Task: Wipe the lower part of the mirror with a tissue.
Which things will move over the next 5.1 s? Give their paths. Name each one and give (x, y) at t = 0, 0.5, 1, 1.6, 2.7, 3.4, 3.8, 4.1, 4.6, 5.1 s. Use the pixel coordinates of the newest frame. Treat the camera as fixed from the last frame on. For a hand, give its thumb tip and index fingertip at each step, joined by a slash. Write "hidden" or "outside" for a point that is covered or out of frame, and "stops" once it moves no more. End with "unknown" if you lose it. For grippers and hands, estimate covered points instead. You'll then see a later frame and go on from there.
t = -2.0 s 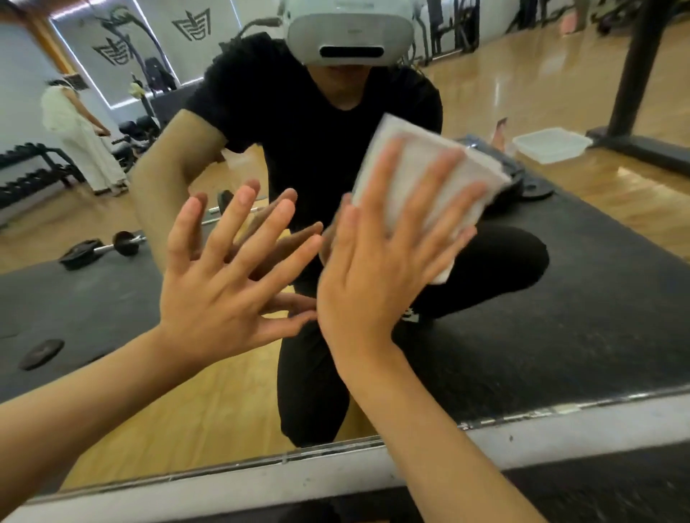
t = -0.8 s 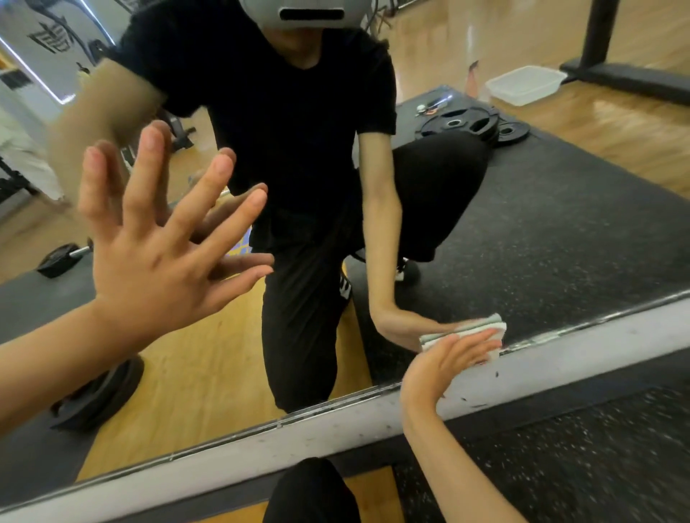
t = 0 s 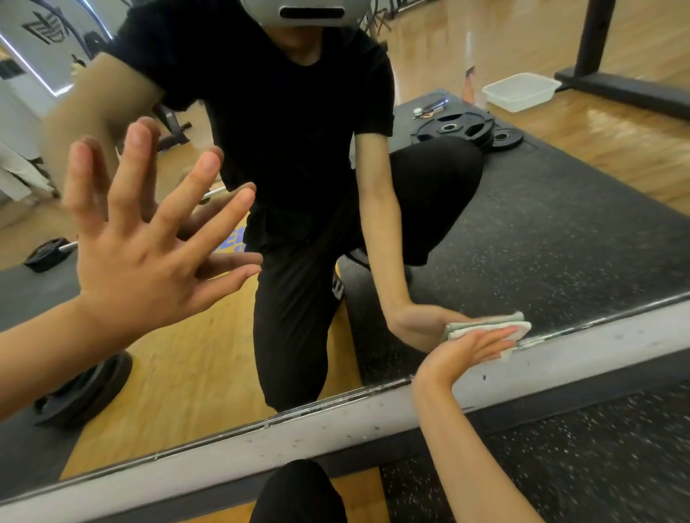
folded white tissue: (489, 335) outside (404, 97) outside outside outside outside outside outside outside
left hand: (254, 252)/(234, 174) (249, 247)/(227, 165) (248, 251)/(229, 166) (248, 248)/(225, 163) (257, 195)/(227, 112) (351, 143)/(310, 33) (329, 147)/(310, 18) (328, 138)/(310, 23) (324, 136)/(307, 22) (326, 136)/(305, 19)
right hand: (494, 326)/(522, 331) outside (375, 125)/(403, 28) (134, 33)/outside outside outside outside outside outside outside

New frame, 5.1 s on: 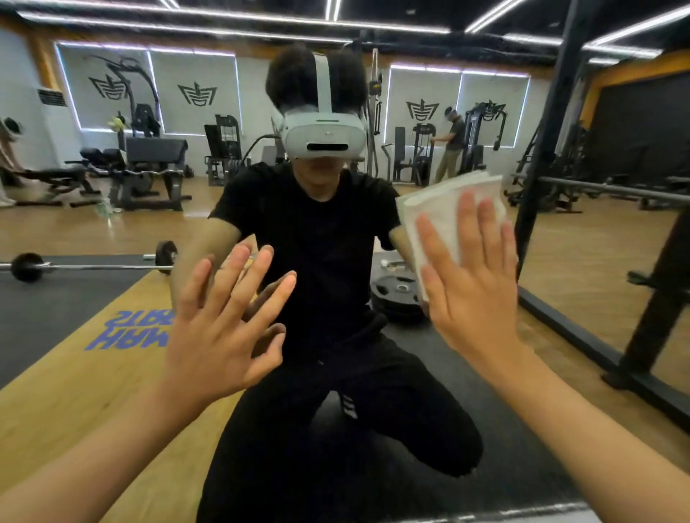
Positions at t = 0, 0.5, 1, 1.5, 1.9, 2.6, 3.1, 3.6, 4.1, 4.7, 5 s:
folded white tissue: (455, 226) (343, 209) (338, 194) (542, 269) (365, 300) (350, 391) (390, 358) (373, 402) (431, 473) (437, 483) (423, 331)
left hand: (279, 318)/(286, 265) (277, 319)/(282, 265) (279, 317)/(281, 264) (286, 334)/(290, 279) (283, 335)/(289, 282) (294, 363)/(293, 293) (294, 364)/(296, 293) stops
right hand: (429, 257)/(434, 208) (313, 244)/(307, 190) (301, 226)/(302, 171) (509, 279)/(533, 237) (328, 325)/(339, 282) (341, 412)/(323, 387) (358, 384)/(365, 351) (345, 416)/(363, 383) (418, 444)/(455, 454) (424, 465)/(463, 471) (370, 336)/(407, 300)

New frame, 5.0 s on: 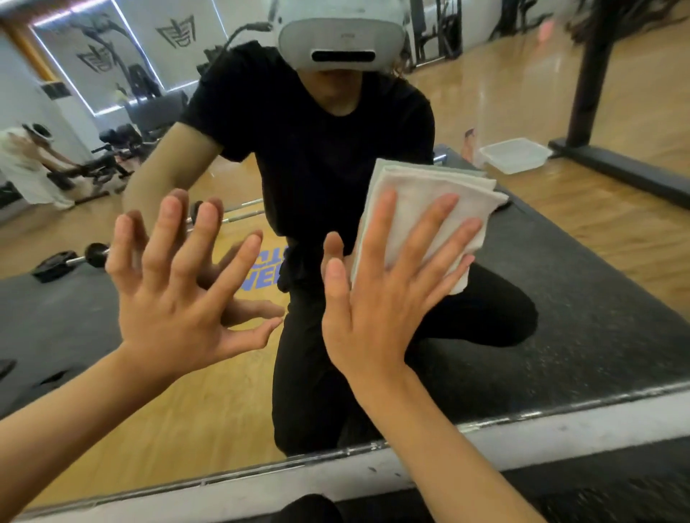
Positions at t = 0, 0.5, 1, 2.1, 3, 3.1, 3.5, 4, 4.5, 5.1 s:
folded white tissue: (423, 229) (368, 97) (440, 251) (451, 172) (574, 114) (578, 112) (564, 134) outside outside outside
left hand: (281, 302)/(245, 221) (283, 303)/(249, 221) (283, 299)/(249, 222) (263, 295)/(239, 222) (399, 192)/(377, 97) (417, 177)/(401, 65) (419, 183)/(387, 87) (409, 187)/(389, 76) (413, 179)/(383, 75) (408, 173)/(372, 80)
right hand: (346, 253)/(394, 189) (301, 165)/(314, 78) (392, 286)/(399, 223) (424, 216)/(428, 141) (503, 170)/(527, 86) (503, 173)/(533, 80) (484, 194)/(522, 104) (482, 54)/outside outside outside

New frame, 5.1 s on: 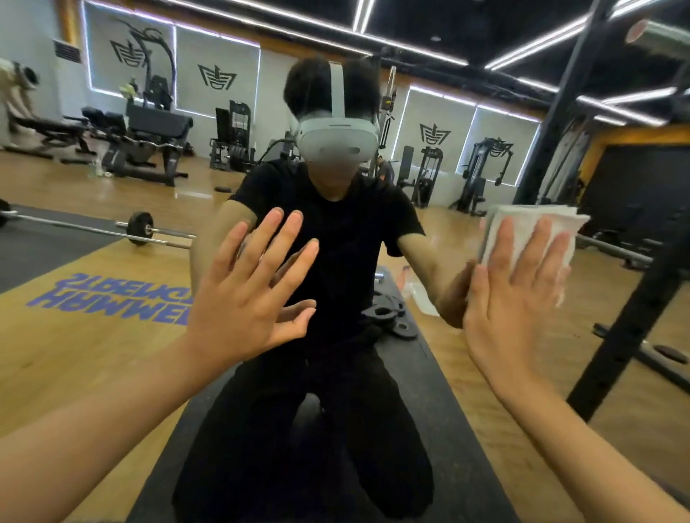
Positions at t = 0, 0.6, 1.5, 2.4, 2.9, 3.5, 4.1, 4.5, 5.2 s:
folded white tissue: (532, 253) (529, 277) (392, 282) (359, 369) (361, 327) (354, 371) (305, 438) (375, 510) (361, 515)
left hand: (305, 287)/(300, 228) (307, 290)/(304, 229) (305, 283)/(305, 230) (302, 283)/(302, 230) (275, 369)/(276, 323) (262, 378)/(266, 335) stops
right hand: (489, 259)/(520, 212) (501, 294)/(514, 249) (363, 306)/(364, 262) (346, 389)/(332, 358) (330, 350)/(329, 311) (328, 392)/(317, 363) (299, 451)/(272, 432) (394, 516)/(353, 500) (380, 521)/(340, 504)

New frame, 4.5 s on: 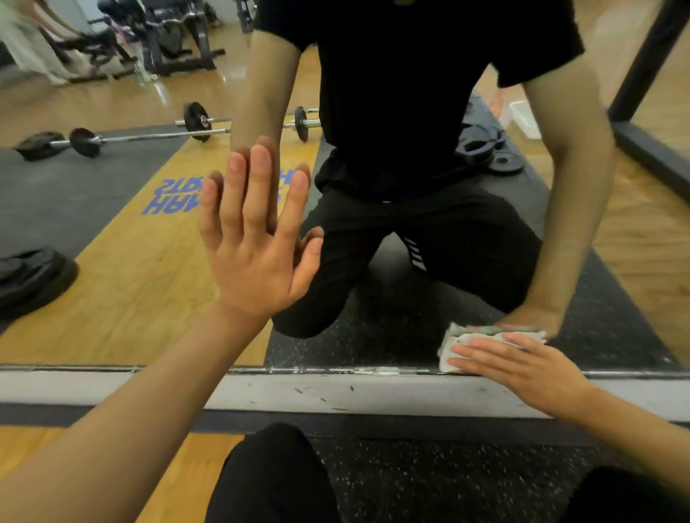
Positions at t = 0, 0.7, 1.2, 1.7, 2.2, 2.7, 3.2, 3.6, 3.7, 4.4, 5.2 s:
folded white tissue: (485, 350) (468, 356) (384, 351) (524, 352) (468, 343) (499, 329) (560, 140) (530, 233) (563, 103) outside outside
left hand: (307, 227)/(286, 166) (306, 226)/(285, 161) (309, 226)/(293, 165) (308, 229)/(284, 164) (309, 231)/(289, 167) (310, 231)/(287, 167) (310, 233)/(289, 170) (313, 226)/(289, 165) (313, 225)/(292, 165) (315, 224)/(295, 161) (371, 200)/(356, 127)
right hand: (509, 355)/(457, 343) (492, 360)/(443, 348) (394, 370)/(354, 356) (542, 376)/(502, 340) (441, 349)/(477, 319) (473, 328)/(520, 307) (490, 174)/(539, 104) (476, 260)/(491, 206) (492, 162)/(519, 64) outside outside

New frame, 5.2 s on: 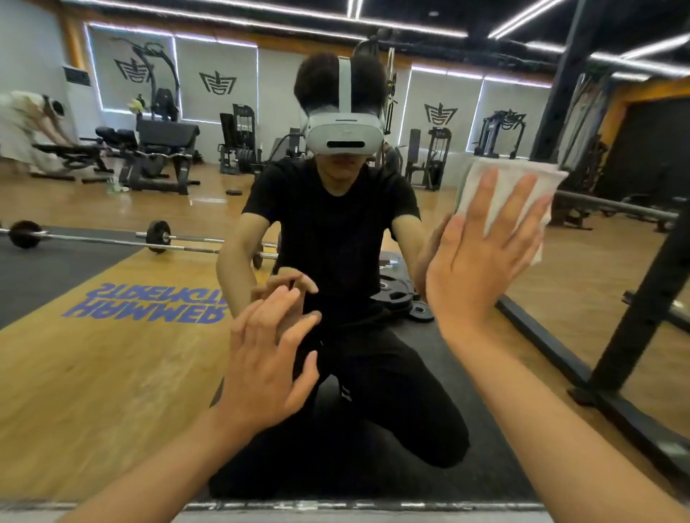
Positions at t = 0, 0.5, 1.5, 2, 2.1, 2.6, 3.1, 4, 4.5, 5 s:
folded white tissue: (507, 212) (674, 218) (538, 216) (469, 270) (483, 322) (454, 299) (442, 364) (450, 453) (491, 379) (476, 460)
left hand: (314, 345)/(312, 306) (396, 293)/(418, 244) (396, 303)/(419, 256) (393, 297)/(411, 249) (394, 298)/(412, 250) (393, 298)/(421, 259) (389, 297)/(418, 258) (390, 293)/(416, 257) (393, 298)/(421, 261) (391, 297)/(422, 261)
right hand: (463, 213)/(499, 174) (645, 214)/(685, 185) (499, 242)/(520, 198) (440, 284)/(461, 247) (455, 325)/(482, 295) (415, 304)/(452, 279) (401, 354)/(437, 340) (435, 448)/(468, 447) (480, 362)/(514, 360) (479, 446)/(511, 465)

